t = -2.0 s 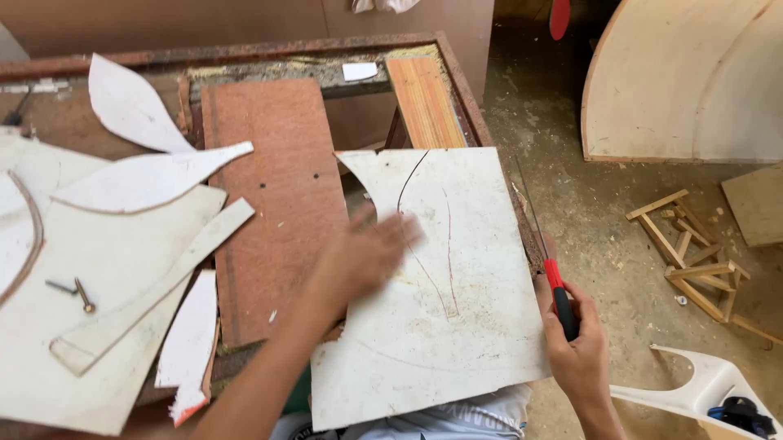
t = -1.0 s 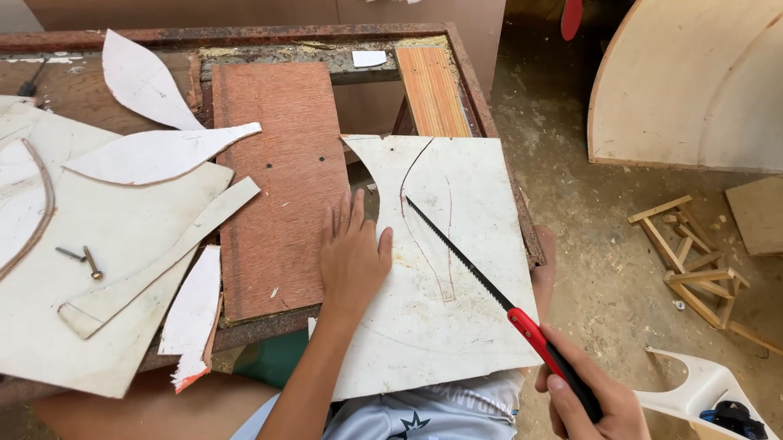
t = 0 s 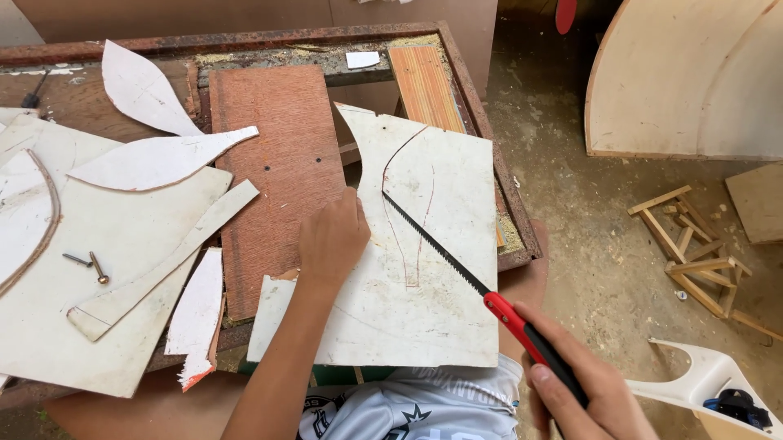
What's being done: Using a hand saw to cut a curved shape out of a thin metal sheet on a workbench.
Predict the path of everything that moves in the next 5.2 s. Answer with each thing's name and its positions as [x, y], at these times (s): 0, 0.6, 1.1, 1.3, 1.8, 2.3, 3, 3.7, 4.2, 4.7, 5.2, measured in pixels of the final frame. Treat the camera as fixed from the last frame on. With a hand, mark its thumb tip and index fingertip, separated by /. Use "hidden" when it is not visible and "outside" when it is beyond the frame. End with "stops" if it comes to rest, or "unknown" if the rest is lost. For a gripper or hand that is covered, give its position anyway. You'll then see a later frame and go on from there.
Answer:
red and black hand saw: [498, 304] [474, 302] [487, 268] [506, 236] [462, 219] [459, 218] [449, 212] [431, 222] [422, 211] [414, 214] [407, 214]
left hand: [352, 204]/[348, 217] [362, 210]/[354, 196] [363, 208]/[355, 198] [364, 207]/[354, 196] [364, 207]/[354, 195] [368, 205]/[357, 194] stops
right hand: [533, 369]/[516, 304] [510, 357]/[487, 294] [540, 307]/[497, 254] [560, 258]/[510, 220] [489, 236]/[462, 205] [480, 240]/[449, 207] [473, 229]/[442, 202] [453, 236]/[427, 210] [435, 218]/[422, 195] [424, 225]/[411, 201] [419, 227]/[407, 203]

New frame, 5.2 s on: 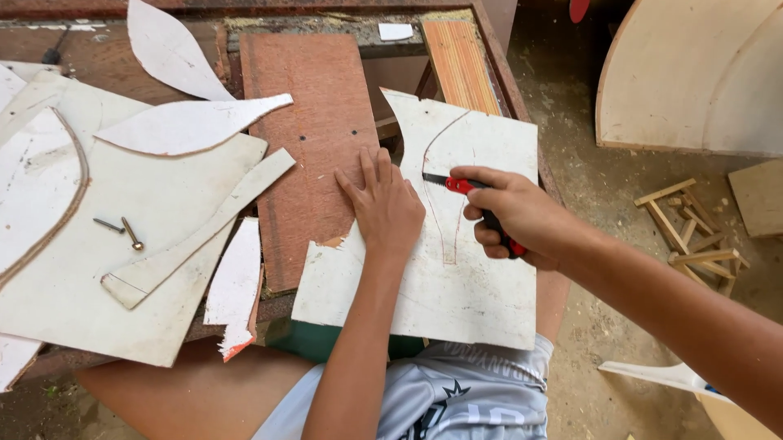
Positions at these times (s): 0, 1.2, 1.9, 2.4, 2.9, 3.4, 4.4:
red and black hand saw: [458, 185] [446, 180] [452, 161] [465, 183] [483, 173] [505, 202] [502, 259]
white sheet with traced curved outline: [437, 225] [438, 224] [438, 229] [441, 234] [444, 231] [455, 239] [456, 264]
left hand: [406, 184]/[393, 170] [405, 184]/[392, 169] [408, 186]/[396, 177] [410, 189]/[395, 181] [410, 190]/[395, 192] [409, 199]/[400, 205] [417, 220]/[407, 224]
right hand: [473, 197]/[454, 174] [456, 188]/[439, 169] [476, 148]/[459, 143] [489, 187]/[473, 171] [523, 180]/[515, 165] [547, 272]/[548, 248] [523, 299]/[519, 269]

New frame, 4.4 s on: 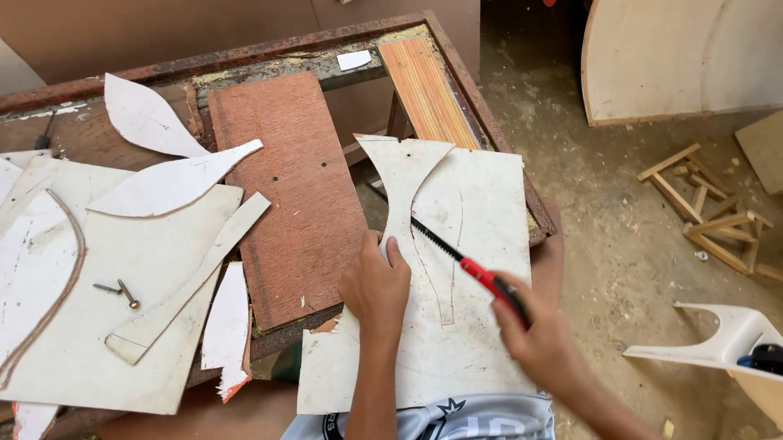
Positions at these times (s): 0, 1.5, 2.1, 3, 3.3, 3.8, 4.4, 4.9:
red and black hand saw: [473, 269] [596, 284] [541, 289] [501, 311] [499, 287] [482, 281] [478, 282] [446, 268]
white sheet with traced curved outline: [433, 279] [422, 227] [414, 234] [411, 239] stops
left hand: [389, 242]/[381, 246] [358, 194]/[369, 208] [371, 206]/[349, 202] [370, 207]/[352, 178] [369, 209]/[346, 178] [370, 213]/[347, 181] [376, 213]/[355, 179] [376, 214]/[356, 180]
right hand: [497, 307]/[492, 277] [613, 346]/[622, 296] [568, 344]/[567, 300] [542, 367]/[515, 306] [536, 335]/[509, 280] [519, 328]/[489, 274] [515, 328]/[489, 273] [466, 303]/[444, 256]

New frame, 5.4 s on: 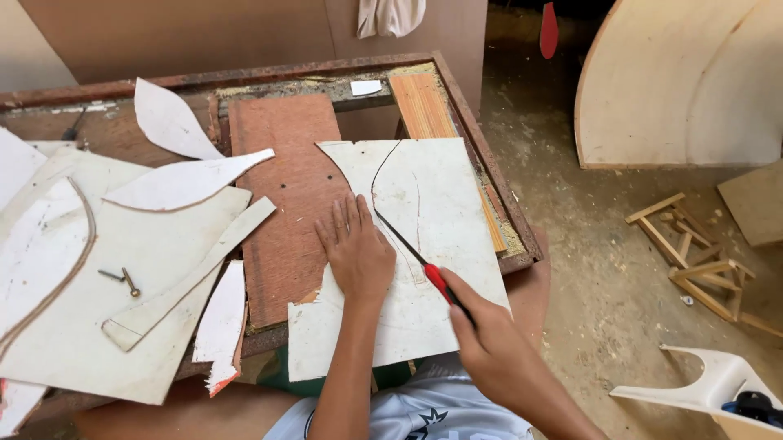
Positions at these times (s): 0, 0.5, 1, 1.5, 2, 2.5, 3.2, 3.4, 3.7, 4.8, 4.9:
red and black hand saw: [433, 275] [435, 277] [455, 304] [468, 318] [447, 306] [421, 278] [447, 289] [436, 290] [453, 306] [456, 293] [462, 301]
right hand: [450, 307]/[430, 266] [452, 311]/[432, 268] [477, 348]/[458, 297] [496, 368]/[483, 315] [465, 352]/[453, 301] [434, 314]/[427, 271] [466, 321]/[444, 277] [453, 325]/[437, 279] [473, 346]/[457, 298] [478, 332]/[464, 286] [488, 343]/[473, 298]

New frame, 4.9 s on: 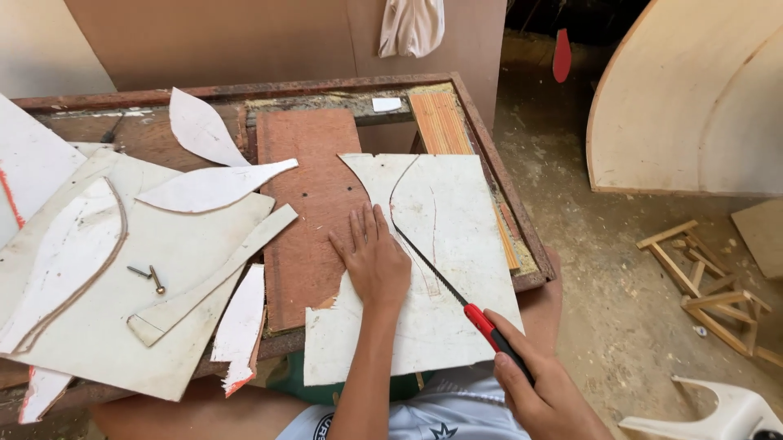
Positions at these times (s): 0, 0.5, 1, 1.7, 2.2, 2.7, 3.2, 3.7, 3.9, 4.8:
red and black hand saw: [476, 315] [451, 290] [421, 260] [416, 257] [449, 296] [440, 285] [456, 296] [427, 265] [478, 316] [464, 303]
right hand: [501, 358]/[487, 313] [472, 326]/[456, 285] [430, 286]/[426, 252] [428, 282]/[419, 255] [469, 328]/[453, 292] [457, 322]/[449, 281] [474, 328]/[458, 290] [443, 292]/[430, 264] [513, 360]/[489, 319] [488, 342]/[473, 300]

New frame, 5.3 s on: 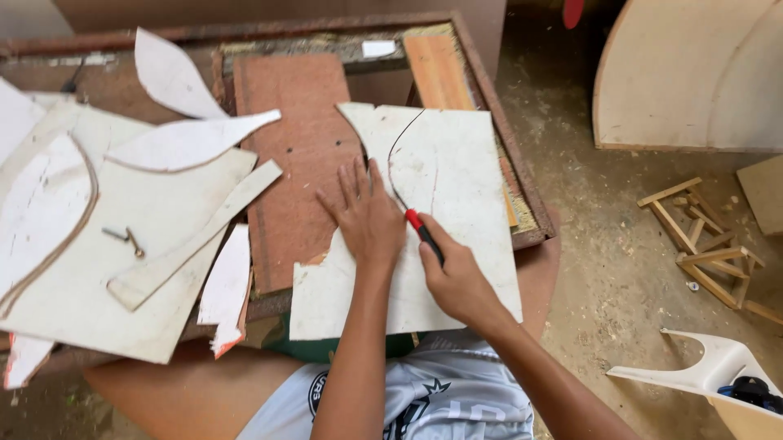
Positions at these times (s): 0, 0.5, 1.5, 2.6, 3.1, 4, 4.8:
red and black hand saw: [414, 220] [453, 259] [460, 274] [426, 230] [400, 178] [434, 216] [440, 229]
left hand: [387, 197]/[371, 160] [387, 200]/[374, 159] [385, 198]/[374, 162] [385, 198]/[376, 164] [392, 204]/[383, 170] stops
right hand: [424, 245]/[420, 211] [474, 295]/[453, 248] [485, 309]/[462, 269] [442, 253]/[427, 224] [416, 188]/[406, 171] [457, 236]/[437, 211] [465, 255]/[445, 226]

